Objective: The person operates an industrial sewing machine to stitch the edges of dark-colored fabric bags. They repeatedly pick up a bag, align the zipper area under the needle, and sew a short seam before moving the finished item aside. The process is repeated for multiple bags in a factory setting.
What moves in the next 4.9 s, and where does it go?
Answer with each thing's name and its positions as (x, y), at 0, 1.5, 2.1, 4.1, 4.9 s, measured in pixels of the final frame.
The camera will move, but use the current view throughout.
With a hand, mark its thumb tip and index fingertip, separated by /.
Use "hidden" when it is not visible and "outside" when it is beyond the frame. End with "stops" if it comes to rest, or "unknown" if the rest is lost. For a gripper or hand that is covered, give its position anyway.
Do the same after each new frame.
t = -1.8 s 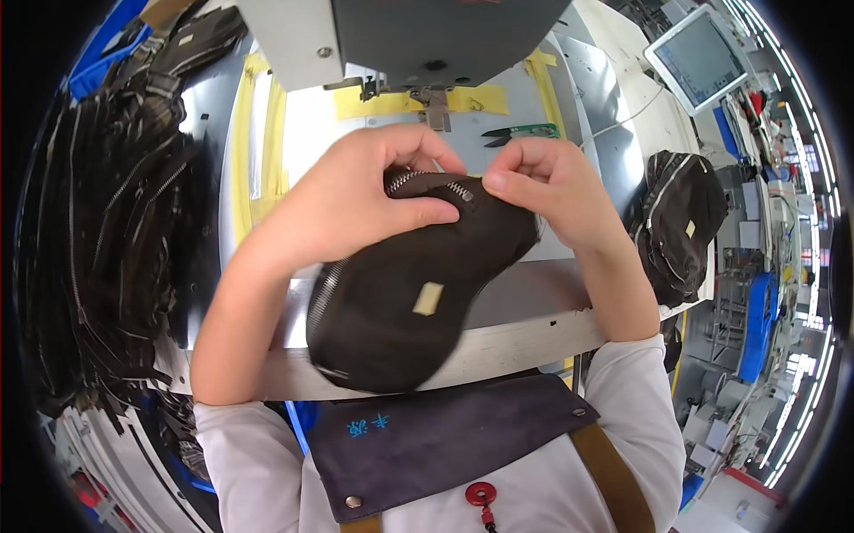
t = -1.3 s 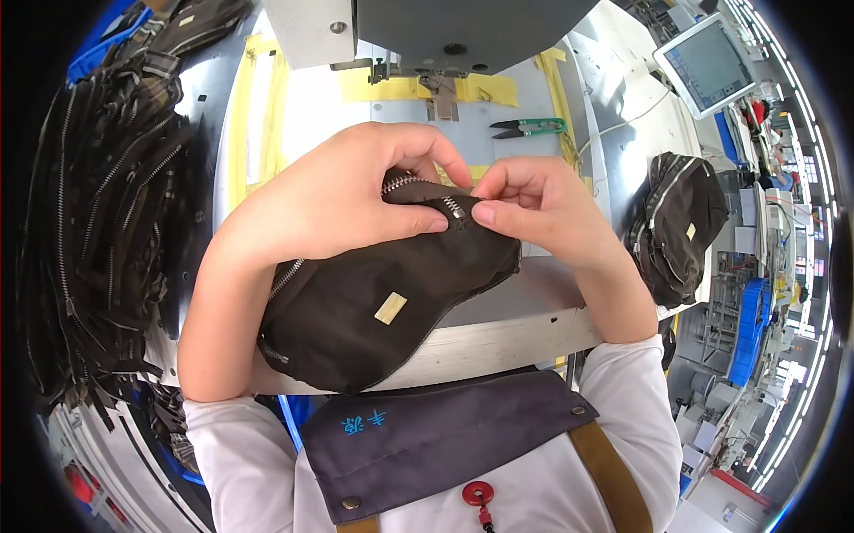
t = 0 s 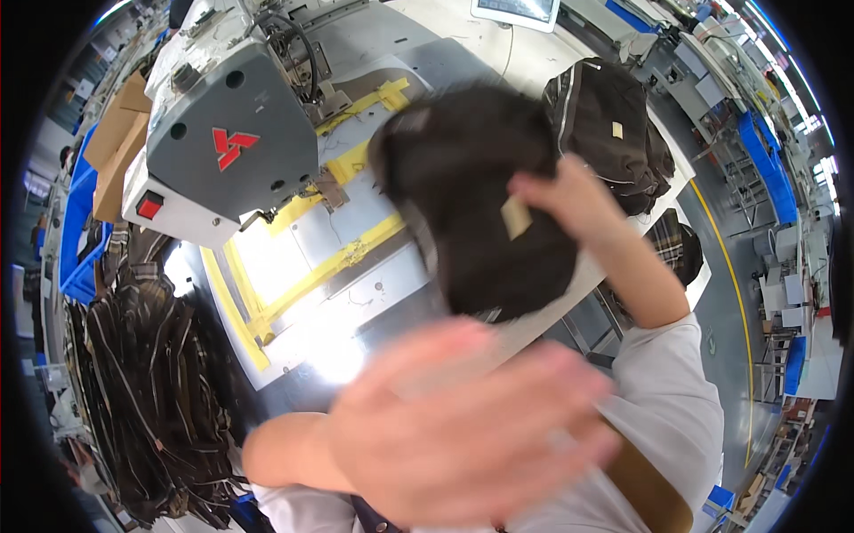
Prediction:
dark zippered pouch with gold label: (478, 200) (575, 100) stops
dark zippered pouch with gold label: hidden hidden (59, 397) (352, 332) (366, 335)
green thread snips: hidden (429, 167) (456, 147) (469, 151) (469, 151)
left hand: (536, 433)/(564, 432) (132, 496)/(126, 482) unknown
right hand: (505, 182)/(508, 183) (442, 168)/(424, 157) (461, 154)/(453, 142) (332, 238)/(332, 237) (340, 244)/(335, 233)

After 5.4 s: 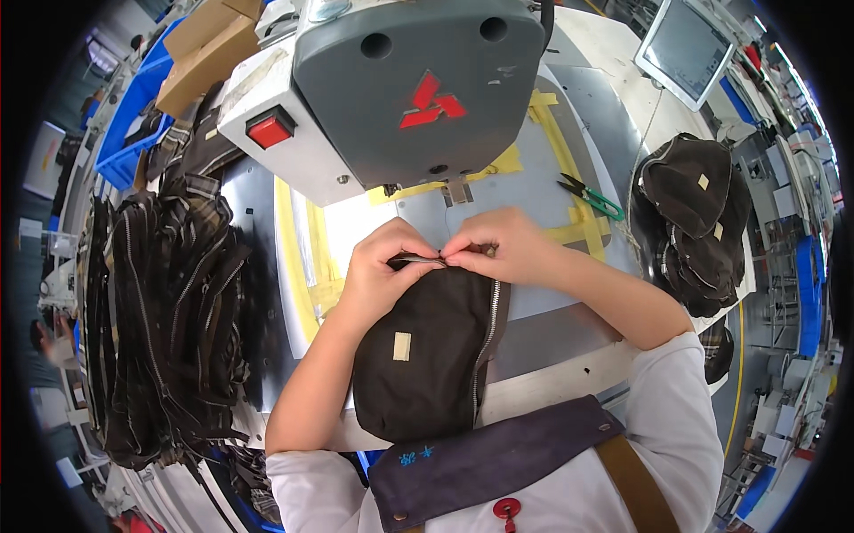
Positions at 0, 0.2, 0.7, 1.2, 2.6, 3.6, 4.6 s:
dark zippered pouch with gold label: (427, 349) (429, 349) (432, 345) (430, 344) (433, 343) (448, 335) (453, 341)
left hand: (435, 265)/(428, 254) (438, 268)/(433, 257) (444, 262)/(438, 261) (430, 261)/(430, 248) (438, 259)/(435, 249) (426, 252)/(419, 241) (432, 257)/(425, 235)
right hand: (454, 265)/(451, 256) (455, 270)/(456, 260) (448, 246)/(450, 243) (449, 248)/(447, 244) (446, 243)/(456, 244) (457, 231)/(450, 222) (455, 248)/(449, 239)

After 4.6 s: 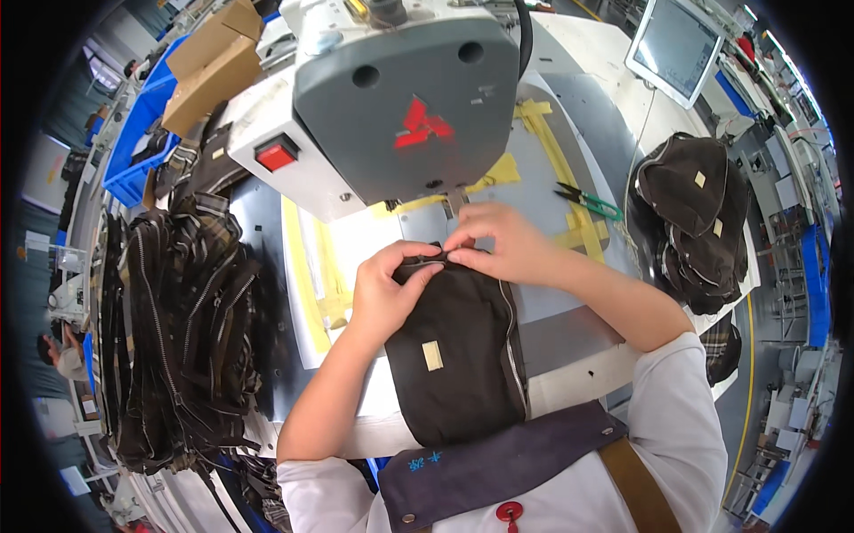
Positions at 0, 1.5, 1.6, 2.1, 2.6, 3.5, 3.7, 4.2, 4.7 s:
dark zippered pouch with gold label: (458, 349) (455, 349) (455, 347) (452, 352) (453, 352) (453, 351) (455, 351) (470, 342) (488, 325)
left hand: (435, 269)/(427, 248) (436, 264)/(429, 260) (434, 268)/(429, 265) (429, 262)/(425, 257) (432, 262)/(425, 256) (430, 256)/(425, 251) (431, 253)/(426, 250) (438, 242)/(431, 239) (448, 230)/(436, 222)
right hand: (456, 259)/(450, 251) (450, 255)/(451, 253) (450, 254)/(453, 252) (448, 264)/(449, 256) (442, 261)/(448, 253) (450, 260)/(454, 249) (456, 258)/(462, 246) (467, 244)/(471, 234) (475, 219)/(478, 208)

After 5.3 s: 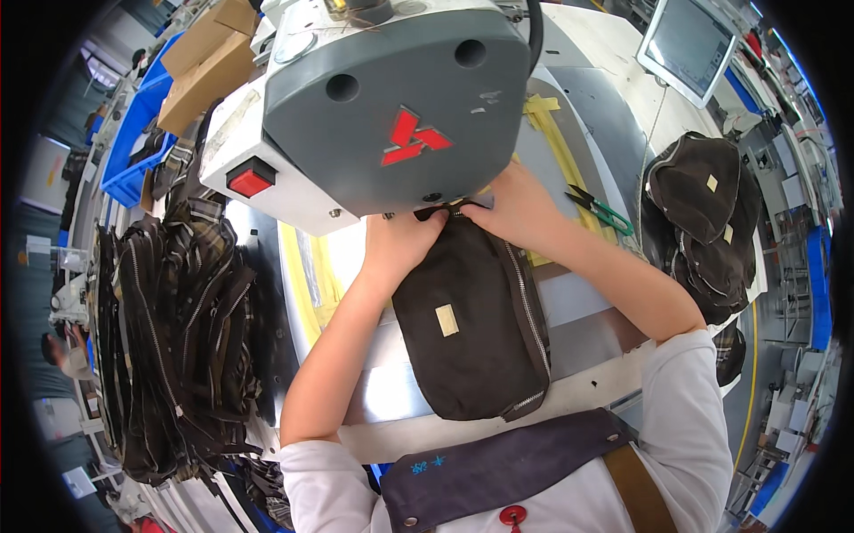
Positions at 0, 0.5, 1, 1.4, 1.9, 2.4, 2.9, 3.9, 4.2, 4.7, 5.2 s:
left hand: (439, 213)/(432, 194) (442, 213)/(436, 200) (441, 208)/(432, 195) (436, 209)/(425, 197) (452, 261)/(447, 224) (452, 265)/(447, 228) (453, 262)/(446, 225) (452, 260)/(446, 226) stops
right hand: (469, 202)/(471, 190) (470, 221)/(470, 216) (474, 226)/(462, 221) (475, 229)/(459, 222) (478, 212)/(476, 200) (477, 210)/(474, 200) (479, 207)/(479, 196) (477, 208)/(476, 199) (475, 207)/(471, 204) stops

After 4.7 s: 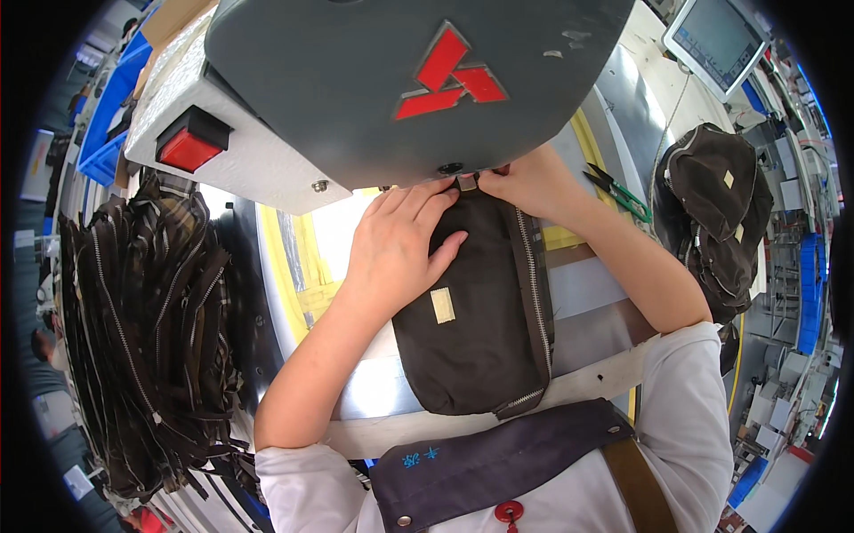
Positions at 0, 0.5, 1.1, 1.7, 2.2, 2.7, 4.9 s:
right hand: (483, 177)/(477, 176) (484, 176)/(477, 176) (483, 179)/(473, 178) (494, 202)/(471, 182) stops

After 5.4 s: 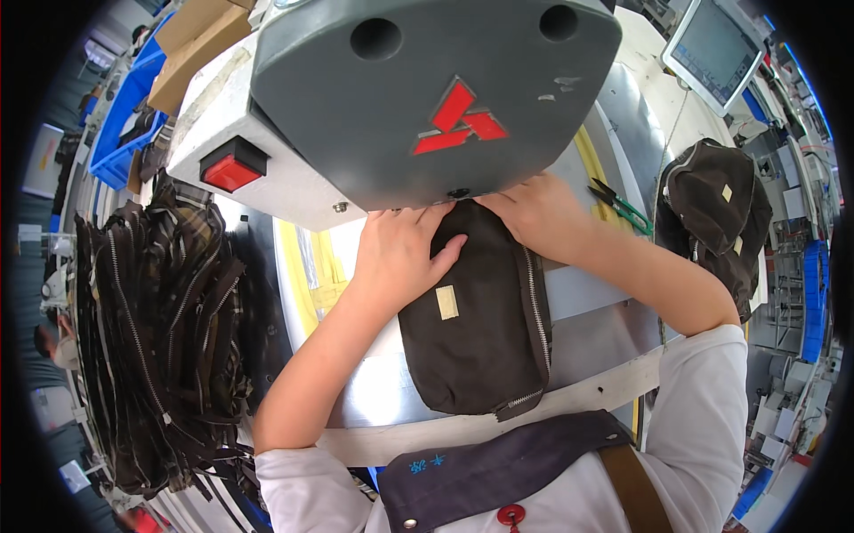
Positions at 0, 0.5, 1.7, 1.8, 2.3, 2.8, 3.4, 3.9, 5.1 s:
dark zippered pouch with gold label: (475, 306) (475, 306) (454, 381) (454, 381) (454, 389) (477, 394) (478, 352) (492, 355) (492, 366)
green thread snips: (621, 207) (621, 207) (547, 237) (512, 243) (519, 211) (595, 202) stops
left hand: (458, 237)/(446, 205) (454, 234)/(446, 205) (443, 317)/(456, 294) (444, 317)/(457, 294) (447, 318)/(464, 306) (464, 346)/(471, 356) (412, 316)/(401, 295) (458, 261)/(451, 238) (451, 265)/(450, 268)
right hand: (501, 210)/(483, 194) (497, 209)/(479, 192) (554, 243)/(559, 224) (519, 255)/(527, 234) (517, 227)/(532, 210) (515, 354)/(500, 323) (514, 315)/(513, 274) (482, 257)/(483, 237) (476, 265)/(475, 258)

